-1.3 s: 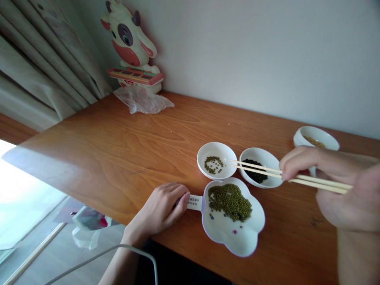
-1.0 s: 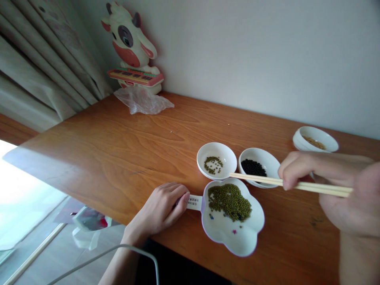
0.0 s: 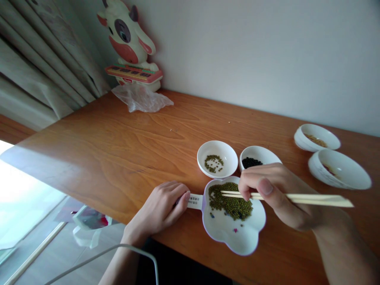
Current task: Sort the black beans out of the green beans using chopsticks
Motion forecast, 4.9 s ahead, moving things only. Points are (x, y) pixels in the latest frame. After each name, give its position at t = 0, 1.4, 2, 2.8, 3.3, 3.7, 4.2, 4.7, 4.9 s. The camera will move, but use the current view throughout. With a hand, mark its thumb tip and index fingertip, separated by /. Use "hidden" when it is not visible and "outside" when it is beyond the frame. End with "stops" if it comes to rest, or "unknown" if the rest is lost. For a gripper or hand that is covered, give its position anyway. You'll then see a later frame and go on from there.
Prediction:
pair of wooden chopsticks: (282, 198) hidden (281, 197) (279, 195) (277, 194) (278, 194) (286, 194) (289, 175) (300, 186)

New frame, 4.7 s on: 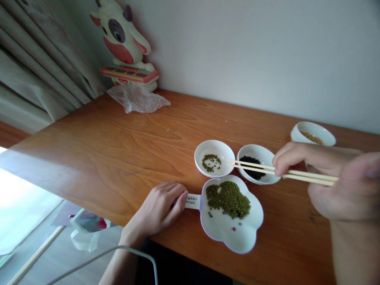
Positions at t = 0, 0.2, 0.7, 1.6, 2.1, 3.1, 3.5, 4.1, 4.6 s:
pair of wooden chopsticks: (284, 173) (295, 183) (273, 195) (270, 197) (268, 197) (268, 199) (269, 199) (270, 197) (272, 197)
right hand: (376, 161)/(280, 177) (329, 161)/(274, 190) (249, 183)/(245, 203) (242, 183)/(245, 204) (241, 184)/(243, 204) (242, 189)/(239, 206) (243, 189)/(240, 206) (249, 187)/(244, 203) (248, 186)/(246, 203)

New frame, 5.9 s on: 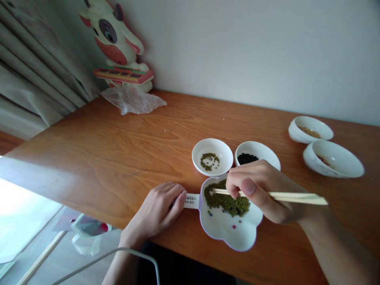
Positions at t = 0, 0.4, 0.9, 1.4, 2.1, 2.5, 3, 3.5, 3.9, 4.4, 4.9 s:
pair of wooden chopsticks: (267, 196) (265, 197) (264, 197) (264, 196) (267, 191) (284, 186) (280, 198) (276, 200) (274, 197) (276, 200) (276, 200)
right hand: (240, 187)/(242, 203) (240, 188)/(237, 204) (239, 190)/(238, 206) (238, 189)/(240, 205) (240, 190)/(252, 211) (247, 184)/(263, 203) (241, 198)/(264, 211) (238, 196)/(266, 211) (238, 190)/(256, 210) (239, 196)/(257, 211) (238, 200)/(261, 212)

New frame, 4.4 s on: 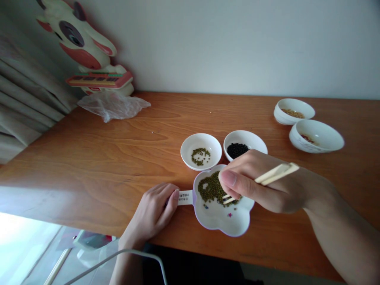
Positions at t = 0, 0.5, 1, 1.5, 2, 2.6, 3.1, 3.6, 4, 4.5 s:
pair of wooden chopsticks: (258, 183) (259, 182) (258, 185) (260, 185) (260, 185) (257, 185) (258, 183) (281, 175) (276, 195) (283, 201)
right hand: (222, 185)/(244, 197) (223, 189)/(248, 196) (222, 190)/(247, 197) (224, 195)/(248, 197) (222, 193)/(249, 196) (220, 191)/(248, 198) (221, 188)/(246, 197) (266, 162)/(256, 191) (317, 182)/(264, 201) (330, 185)/(284, 209)

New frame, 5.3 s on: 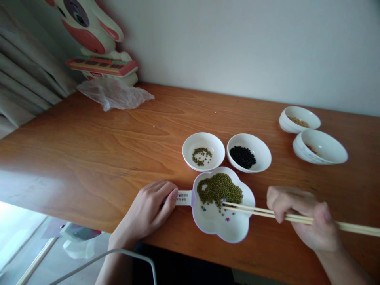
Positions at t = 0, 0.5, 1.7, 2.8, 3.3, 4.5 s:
right hand: (328, 209)/(285, 227) (330, 212)/(284, 227) (321, 220)/(282, 232) (330, 216)/(274, 224) (321, 211)/(277, 227) (348, 219)/(287, 227)

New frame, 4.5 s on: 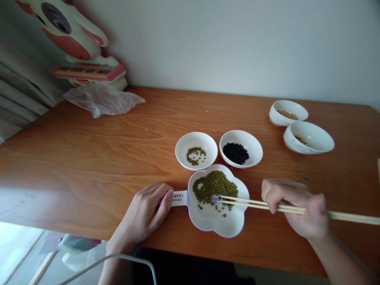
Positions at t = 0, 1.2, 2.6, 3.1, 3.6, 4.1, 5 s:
pair of wooden chopsticks: (289, 209) (303, 200) (276, 186) (260, 185) stops
small dark red bean: (220, 198) (232, 181) hidden hidden hidden hidden hidden
right hand: (330, 203)/(279, 217) outside/(304, 207) (253, 183)/(250, 199) (236, 184)/(241, 198) (238, 183)/(241, 198) (237, 182)/(240, 198) (234, 184)/(240, 198)

